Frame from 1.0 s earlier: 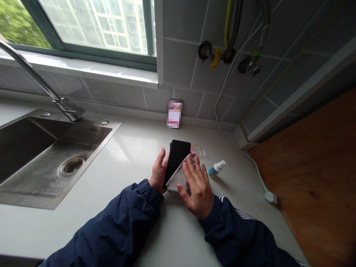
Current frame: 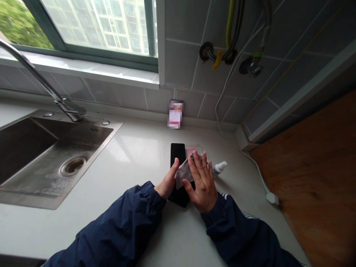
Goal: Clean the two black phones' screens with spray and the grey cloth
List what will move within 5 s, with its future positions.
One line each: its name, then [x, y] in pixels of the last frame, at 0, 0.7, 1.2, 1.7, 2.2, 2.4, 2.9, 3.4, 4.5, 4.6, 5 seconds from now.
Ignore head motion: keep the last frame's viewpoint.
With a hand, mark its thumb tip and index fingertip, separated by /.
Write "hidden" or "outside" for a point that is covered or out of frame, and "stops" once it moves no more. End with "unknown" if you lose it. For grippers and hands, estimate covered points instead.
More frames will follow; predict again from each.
black phone with square corners: [181, 190] [188, 160] [181, 161] [175, 160] [172, 161] [170, 159] [172, 160] [178, 162] [197, 158] stops
black phone with rounded corners: [177, 153] [177, 153] [177, 153] [177, 153] [177, 153] [177, 153] [177, 153] [177, 153] [177, 153] [177, 153] [182, 163]
grey cloth: [184, 171] [177, 175] [173, 183] [174, 175] [177, 180] [177, 184] [175, 202] stops
left hand: [180, 157]/[198, 158] [168, 152]/[189, 152] [162, 148]/[184, 149] [156, 148]/[180, 147] [155, 148]/[177, 145] [153, 147]/[174, 144] [156, 146]/[178, 145] [166, 146]/[181, 147] [177, 155]/[166, 143] stops
right hand: [185, 179]/[191, 158] [172, 196]/[172, 174] [173, 200]/[167, 180] [174, 195]/[167, 187] [182, 193]/[174, 192] [180, 197]/[173, 194] [178, 182]/[176, 192] [180, 179]/[176, 188] [196, 164]/[198, 173] stops

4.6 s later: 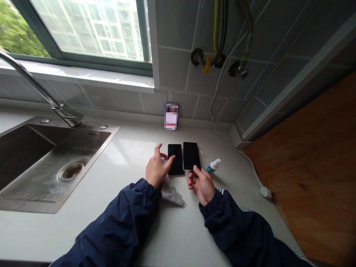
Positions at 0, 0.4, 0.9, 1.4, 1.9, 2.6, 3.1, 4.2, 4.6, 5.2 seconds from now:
black phone with rounded corners: [176, 159] [176, 159] [176, 161] [173, 161] [172, 161] [168, 156] [172, 157] [171, 161] [174, 162] [174, 162]
small white spray bottle with blue label: [212, 166] [212, 166] [212, 166] [212, 166] [212, 166] [212, 166] [212, 166] [211, 162] [196, 173] [199, 179]
left hand: [175, 156]/[163, 144] [173, 157]/[162, 146] [174, 157]/[164, 146] [173, 155]/[169, 156] [171, 155]/[167, 155] [165, 151]/[169, 152] [165, 153]/[176, 149] [164, 152]/[175, 148] [168, 152]/[180, 151] [167, 152]/[180, 150]
right hand: [192, 162]/[194, 171] [193, 165]/[194, 171] [194, 170]/[198, 170] [194, 167]/[199, 171] [194, 166]/[198, 168] [201, 170]/[197, 167] [238, 153]/[233, 146] [203, 165]/[204, 160] [190, 179]/[196, 157] [196, 177]/[193, 157]

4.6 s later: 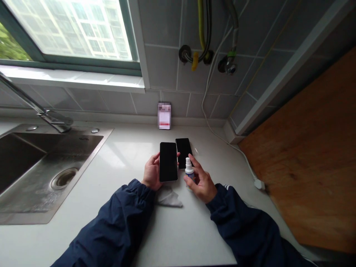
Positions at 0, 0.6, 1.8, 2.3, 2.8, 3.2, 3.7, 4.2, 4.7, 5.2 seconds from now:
black phone with rounded corners: [168, 162] [168, 161] [171, 163] [172, 164] [172, 164] [172, 164] [172, 165] [175, 168] [173, 165] [172, 165]
small white spray bottle with blue label: [190, 171] [193, 177] [193, 174] [195, 172] [195, 171] [197, 170] [193, 172] [202, 167] [192, 177] [197, 171]
left hand: [162, 152]/[174, 150] [161, 152]/[173, 149] [166, 154]/[178, 152] [167, 154]/[180, 155] [168, 154]/[180, 154] [168, 154]/[179, 154] [169, 154]/[180, 155] [174, 157]/[182, 155] [169, 155]/[182, 155] [167, 154]/[181, 155]
right hand: [185, 177]/[190, 155] [190, 175]/[187, 155] [186, 177]/[185, 157] [189, 174]/[188, 159] [188, 173]/[189, 156] [188, 170]/[189, 163] [187, 175]/[189, 156] [195, 169]/[196, 155] [186, 181]/[182, 167] [191, 173]/[189, 160]

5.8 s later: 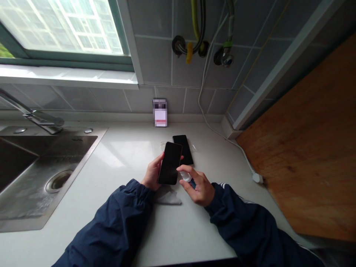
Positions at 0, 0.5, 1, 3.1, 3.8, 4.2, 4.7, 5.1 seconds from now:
black phone with rounded corners: [170, 163] [170, 163] [170, 163] [167, 162] [163, 159] stops
small white spray bottle with blue label: [188, 178] [195, 169] [188, 176] [204, 161] [210, 158] [207, 159] stops
left hand: [165, 152]/[179, 153] [165, 153]/[178, 153] [165, 152]/[179, 153] [161, 151]/[175, 150] [145, 150]/[165, 145] [148, 150]/[168, 148] stops
right hand: [182, 182]/[177, 170] [189, 170]/[188, 159] [183, 179]/[179, 168] [199, 158]/[204, 146] [203, 154]/[207, 148] [200, 174]/[203, 166] [168, 204]/[170, 192] [169, 203]/[170, 193]

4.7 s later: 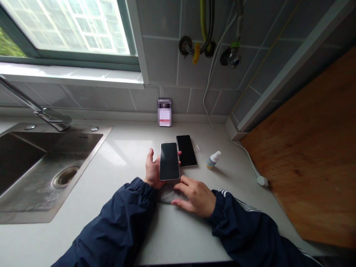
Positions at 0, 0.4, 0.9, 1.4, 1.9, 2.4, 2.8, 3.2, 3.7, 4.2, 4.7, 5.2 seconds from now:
black phone with rounded corners: [169, 161] [168, 160] [168, 160] [166, 157] [166, 158] [165, 158] [167, 159] [172, 163] [173, 165] [174, 169] stops
grey cloth: [170, 195] [170, 195] [170, 195] [168, 195] [168, 194] [167, 200] [186, 199] [191, 165] [179, 145] [177, 156] [177, 152] [178, 152]
left hand: [153, 149]/[175, 147] [152, 148]/[173, 147] [151, 148]/[172, 146] [152, 147]/[171, 143] [153, 147]/[172, 142] [153, 146]/[172, 143] [156, 147]/[174, 144] [163, 150]/[180, 151] [166, 151]/[181, 151] [169, 151]/[180, 150] [170, 152]/[179, 150] [166, 150]/[182, 148]
right hand: [172, 203]/[174, 191] [172, 202]/[174, 192] [172, 201]/[171, 190] [173, 199]/[174, 198] [171, 204]/[170, 194] [175, 211]/[177, 210] [194, 187]/[197, 188] [204, 162]/[204, 165] [185, 160]/[183, 155] [176, 172]/[177, 150] [172, 174]/[174, 152] [172, 174]/[176, 151]

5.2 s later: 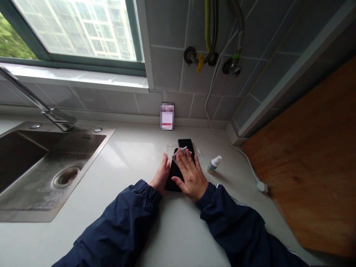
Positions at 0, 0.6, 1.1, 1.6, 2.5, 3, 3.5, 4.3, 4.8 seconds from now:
black phone with rounded corners: [175, 171] [175, 172] [175, 173] [174, 174] [176, 178] [173, 179] [172, 179] [168, 169] [163, 157]
grey cloth: [180, 155] [181, 154] [181, 154] [180, 155] [180, 162] [177, 159] [176, 157] [168, 158] [167, 173]
left hand: [168, 153]/[183, 152] [166, 153]/[185, 152] [168, 153]/[185, 153] [167, 153]/[185, 154] [168, 153]/[188, 161] [167, 153]/[183, 152] [164, 153]/[179, 152] [155, 150]/[178, 150] [145, 148]/[174, 151]
right hand: [173, 177]/[178, 154] [174, 175]/[179, 154] [174, 175]/[177, 153] [173, 179]/[173, 158] [187, 171]/[178, 168] [176, 174]/[176, 155] [176, 176]/[171, 159] [174, 180]/[166, 166] [177, 178]/[173, 179]

